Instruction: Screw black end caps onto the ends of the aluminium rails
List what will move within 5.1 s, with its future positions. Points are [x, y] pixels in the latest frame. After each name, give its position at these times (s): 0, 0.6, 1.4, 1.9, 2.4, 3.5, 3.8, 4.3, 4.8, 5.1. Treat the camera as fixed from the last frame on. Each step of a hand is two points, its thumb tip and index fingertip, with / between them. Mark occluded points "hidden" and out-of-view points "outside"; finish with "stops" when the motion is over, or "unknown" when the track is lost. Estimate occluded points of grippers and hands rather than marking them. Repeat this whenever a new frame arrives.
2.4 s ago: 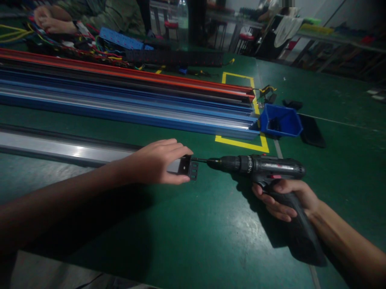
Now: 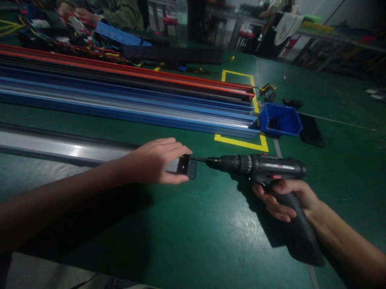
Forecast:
left hand: [185, 177]/[190, 158] [185, 177]/[190, 157] [186, 178]/[190, 158] [185, 177]/[190, 154] [184, 166]/[192, 155] [185, 179]/[190, 154] stops
right hand: [274, 190]/[263, 193] [274, 190]/[259, 191] [274, 185]/[260, 187] [274, 184]/[259, 187] [274, 184]/[259, 186] [274, 184]/[261, 187] stops

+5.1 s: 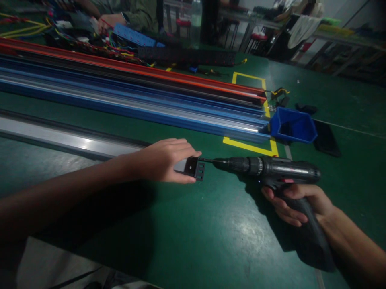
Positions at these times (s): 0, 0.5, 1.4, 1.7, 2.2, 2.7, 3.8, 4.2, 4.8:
left hand: [192, 181]/[202, 157] [192, 181]/[201, 156] [193, 181]/[199, 156] [194, 182]/[200, 156] [193, 181]/[197, 158] [193, 181]/[202, 153] [184, 180]/[201, 164] [186, 181]/[200, 153] [189, 179]/[187, 157]

